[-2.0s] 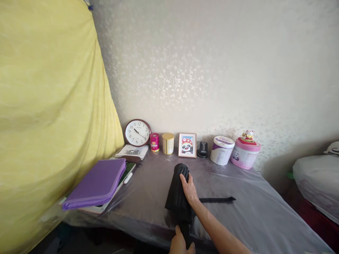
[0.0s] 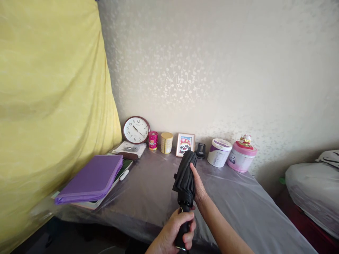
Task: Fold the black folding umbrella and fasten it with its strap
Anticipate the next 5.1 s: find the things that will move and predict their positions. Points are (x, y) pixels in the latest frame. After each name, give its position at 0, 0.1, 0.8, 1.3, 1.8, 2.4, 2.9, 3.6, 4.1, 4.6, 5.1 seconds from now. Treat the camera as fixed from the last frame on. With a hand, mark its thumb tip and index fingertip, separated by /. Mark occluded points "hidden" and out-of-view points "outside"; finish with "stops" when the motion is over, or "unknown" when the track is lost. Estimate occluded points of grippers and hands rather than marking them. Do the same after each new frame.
black folding umbrella: (185, 182) (186, 184) (185, 184) (183, 187) (183, 187) (182, 188) (182, 188) (181, 189) (181, 189) (180, 188) (177, 191)
left hand: (191, 212)/(194, 210) (195, 216)/(193, 213) (190, 217)/(183, 205) (189, 219)/(181, 202) (188, 215)/(187, 204) (184, 219)/(172, 197) (189, 215)/(189, 213) (179, 220)/(171, 195) (186, 214)/(186, 206) (178, 219)/(169, 192) (177, 210)/(171, 186)

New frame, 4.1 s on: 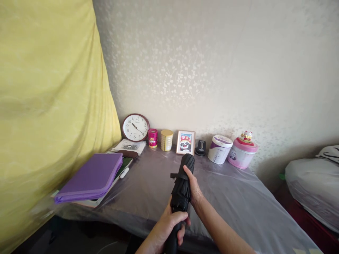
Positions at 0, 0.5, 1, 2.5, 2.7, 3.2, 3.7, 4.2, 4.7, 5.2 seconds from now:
black folding umbrella: (182, 186) (181, 185) (178, 188) (177, 189) (177, 189) (176, 194) (174, 194) (172, 197) (175, 194) (172, 194)
left hand: (187, 211)/(187, 203) (180, 215)/(170, 189) (179, 207)/(172, 183) (173, 205)/(175, 190) (173, 208)/(176, 193) (173, 211)/(172, 194) (168, 220)/(167, 193) (163, 223)/(168, 196) (163, 221)/(166, 195) (162, 212)/(160, 193)
right hand: (186, 166)/(180, 175) (180, 171)/(182, 171) (178, 176)/(182, 175) (185, 191)/(188, 190) (183, 191)/(185, 189) (173, 190)/(174, 187) (183, 179)/(179, 178) (175, 188)/(167, 187) (192, 189)/(186, 191) (203, 191)/(196, 192)

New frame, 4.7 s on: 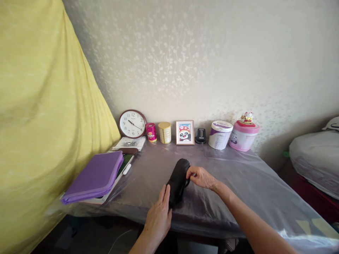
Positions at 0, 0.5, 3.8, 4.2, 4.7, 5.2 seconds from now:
black folding umbrella: (177, 183) (174, 184) (183, 179) (188, 184) (192, 185) (192, 185)
left hand: (168, 209)/(168, 185) (165, 202)/(163, 184) (175, 204)/(178, 197) (181, 208)/(177, 193) (176, 211)/(174, 190) (175, 209)/(173, 189)
right hand: (193, 177)/(187, 179) (205, 177)/(198, 179) (197, 197)/(201, 200) (211, 202)/(213, 207) (229, 185)/(225, 183) (222, 186)/(213, 187)

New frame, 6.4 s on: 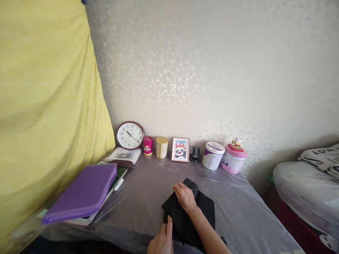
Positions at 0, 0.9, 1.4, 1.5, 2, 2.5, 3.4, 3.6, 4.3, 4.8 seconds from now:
left hand: (165, 245)/(170, 217) (171, 239)/(180, 210) (171, 238)/(175, 211) (172, 239)/(175, 210) (174, 234)/(174, 208) (174, 235)/(173, 208) (175, 236)/(174, 215) (174, 235)/(170, 213) (180, 233)/(182, 211) (178, 236)/(180, 210)
right hand: (175, 188)/(174, 190) (177, 200)/(173, 201) (183, 181)/(181, 187) (185, 180)/(183, 184) (217, 201)/(213, 204) (203, 209)/(202, 204) (175, 197)/(178, 187) (174, 197)/(178, 187) (170, 200)/(167, 207) (178, 195)/(174, 194)

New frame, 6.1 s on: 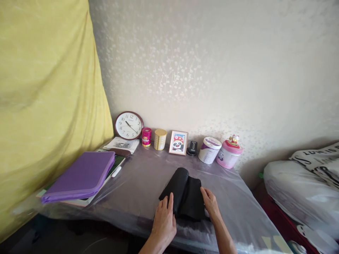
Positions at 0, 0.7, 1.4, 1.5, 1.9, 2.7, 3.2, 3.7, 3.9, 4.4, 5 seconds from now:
left hand: (169, 216)/(171, 193) (170, 217)/(171, 194) (172, 211)/(172, 198) (176, 215)/(179, 197) (173, 223)/(176, 195) (165, 220)/(172, 191) (166, 217)/(170, 190) (165, 217)/(169, 190) (165, 218)/(170, 191) (169, 220)/(169, 196) (167, 211)/(168, 195)
right hand: (201, 187)/(198, 190) (182, 172)/(182, 170) (172, 178)/(170, 175) (171, 180)/(168, 178) (175, 187)/(169, 186) (199, 179)/(196, 179) (198, 182)/(195, 188) (199, 183)/(197, 189) (195, 177)/(192, 183) (179, 170)/(179, 169) (171, 175)/(169, 175)

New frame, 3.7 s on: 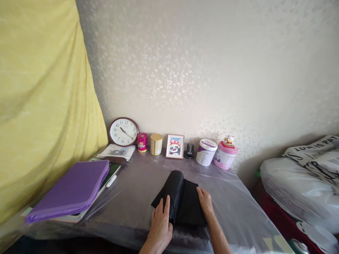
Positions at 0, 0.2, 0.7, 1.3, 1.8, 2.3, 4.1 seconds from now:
left hand: (164, 226)/(167, 197) (164, 227)/(169, 197) (168, 229)/(168, 203) (166, 219)/(166, 202) (168, 230)/(171, 201) (160, 230)/(169, 196) (160, 220)/(156, 195)
right hand: (198, 187)/(195, 194) (193, 181)/(191, 187) (177, 174)/(177, 174) (168, 181)/(166, 180) (171, 193)/(166, 192) (180, 177)/(178, 173) (179, 212)/(175, 207)

